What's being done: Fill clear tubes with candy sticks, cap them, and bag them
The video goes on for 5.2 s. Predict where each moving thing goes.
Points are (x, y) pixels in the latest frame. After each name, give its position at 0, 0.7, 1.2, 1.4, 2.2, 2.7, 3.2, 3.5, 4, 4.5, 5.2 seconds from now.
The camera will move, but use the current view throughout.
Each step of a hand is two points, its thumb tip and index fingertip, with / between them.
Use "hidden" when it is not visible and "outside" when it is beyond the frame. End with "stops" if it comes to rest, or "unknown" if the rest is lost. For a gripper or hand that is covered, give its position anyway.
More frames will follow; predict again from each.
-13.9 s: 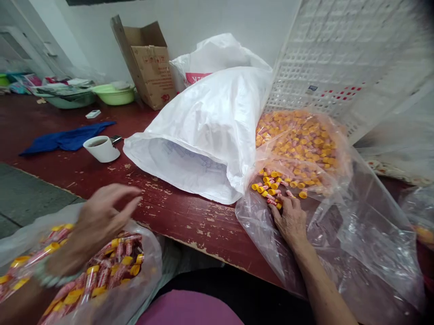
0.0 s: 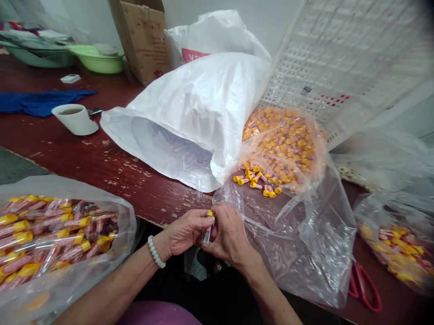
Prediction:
pink candy stick with yellow cap: (210, 217) (189, 201) (203, 192) (208, 203) (202, 209) hidden hidden hidden hidden hidden hidden
bunch of clear tubes with yellow caps: (207, 229) (189, 204) (203, 192) (207, 203) (206, 215) (180, 169) (177, 165) (177, 161) (195, 176) (209, 201) (136, 210)
pink candy stick with yellow cap: hidden hidden (235, 196) (230, 200) (212, 210) hidden hidden hidden hidden hidden hidden
pink candy stick with yellow cap: hidden hidden hidden hidden hidden hidden hidden hidden (263, 182) (221, 203) (149, 212)
left hand: (217, 219)/(217, 224) (195, 191)/(196, 197) (198, 192)/(208, 192) (212, 207)/(219, 201) (220, 220)/(218, 217) (176, 172)/(182, 169) (170, 168)/(177, 168) (174, 165)/(178, 164) (212, 186)/(210, 175) (223, 214)/(223, 206) (155, 218)/(159, 210)
right hand: (204, 237)/(209, 215) (238, 180)/(243, 178) (239, 195)/(238, 192) (229, 200)/(233, 195) (201, 229)/(211, 201) (268, 197)/(265, 190) (264, 189)/(266, 185) (261, 187)/(262, 183) (259, 183)/(260, 181) (218, 216)/(233, 182) (184, 234)/(200, 188)

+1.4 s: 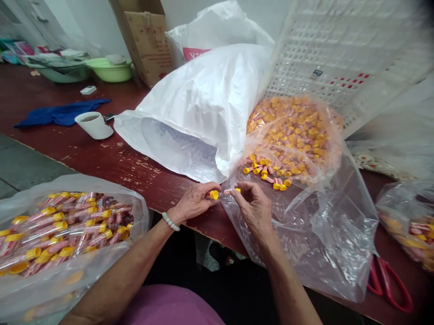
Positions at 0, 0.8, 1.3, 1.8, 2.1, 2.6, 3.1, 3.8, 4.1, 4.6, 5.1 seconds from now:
pink candy stick with yellow cap: (212, 195) (205, 200) hidden hidden hidden hidden hidden hidden hidden hidden hidden
bunch of clear tubes with yellow caps: (212, 195) (210, 206) (185, 165) (183, 161) (182, 158) (198, 169) (211, 191) (144, 200) hidden hidden hidden
pink candy stick with yellow cap: (233, 191) (215, 201) hidden hidden hidden hidden hidden hidden hidden hidden hidden
pink candy stick with yellow cap: hidden hidden hidden hidden hidden (267, 173) (222, 193) (155, 201) hidden hidden hidden
left hand: (216, 199)/(223, 194) (223, 210)/(221, 208) (182, 168)/(187, 165) (176, 164)/(183, 165) (180, 162)/(183, 160) (214, 178)/(213, 168) (224, 203)/(225, 196) (160, 207)/(164, 200) unknown
right hand: (232, 191)/(236, 187) (206, 220)/(214, 193) (275, 190)/(272, 182) (270, 181)/(273, 178) (267, 180)/(268, 176) (264, 175)/(265, 173) (221, 206)/(234, 173) (188, 223)/(202, 181) (245, 188)/(254, 174) (260, 186)/(270, 175) (272, 189)/(273, 180)

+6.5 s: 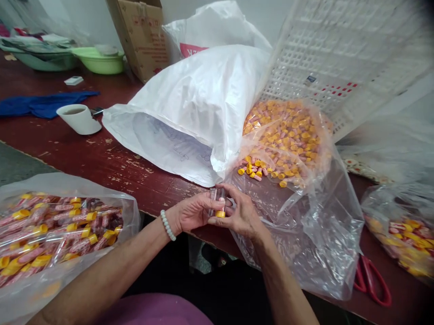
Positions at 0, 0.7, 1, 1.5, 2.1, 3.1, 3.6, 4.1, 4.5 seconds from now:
bunch of clear tubes with yellow caps: (218, 202) (209, 191) (213, 189) (222, 197) (227, 213) (213, 228) (125, 251) hidden hidden
pink candy stick with yellow cap: (221, 209) (213, 190) (218, 190) hidden hidden hidden hidden hidden hidden
pink candy stick with yellow cap: hidden hidden (248, 173) (229, 195) (234, 220) (217, 232) (128, 258) hidden hidden
left hand: (226, 205)/(227, 201) (210, 176)/(213, 180) (217, 181)/(213, 183) (222, 183)/(223, 187) (244, 210)/(236, 213) unknown
right hand: (209, 221)/(214, 186) (248, 176)/(251, 173) (251, 174)/(250, 171) (226, 202)/(229, 200) (216, 225)/(223, 195) (196, 238)/(207, 201) (125, 278)/(140, 213) (199, 164)/(197, 154) (196, 160)/(198, 156)

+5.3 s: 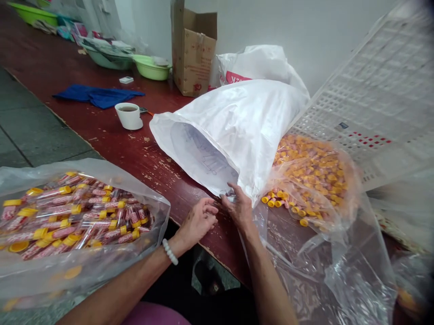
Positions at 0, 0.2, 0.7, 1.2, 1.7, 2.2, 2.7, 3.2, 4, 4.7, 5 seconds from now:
bunch of clear tubes: (231, 194) (230, 208) (235, 219) (238, 229) (237, 227) (235, 248) (227, 225) (234, 225) (252, 244) (250, 241) (247, 238)
pink candy stick with yellow cap: hidden hidden hidden hidden hidden hidden hidden (278, 215) (257, 247) (253, 239) (244, 232)
pink candy stick with yellow cap: hidden hidden hidden hidden hidden hidden hidden (275, 221) (279, 219) (253, 247) (251, 243)
left hand: (217, 217)/(217, 203) (230, 223)/(229, 207) (233, 227)/(230, 218) (234, 219)/(233, 215) (246, 227)/(246, 219) (246, 258)/(249, 248) (237, 233)/(237, 219) (249, 239)/(245, 225) (261, 262)/(259, 248) (256, 259)/(255, 253) (255, 255)/(252, 245)
right hand: (224, 196)/(228, 185) (226, 209)/(231, 197) (244, 229)/(247, 214) (244, 234)/(247, 221) (235, 238)/(239, 222) (249, 229)/(247, 213) (261, 200)/(264, 196) (291, 210)/(280, 208) (290, 214)/(278, 212) (285, 212)/(276, 198) (272, 201)/(272, 193)

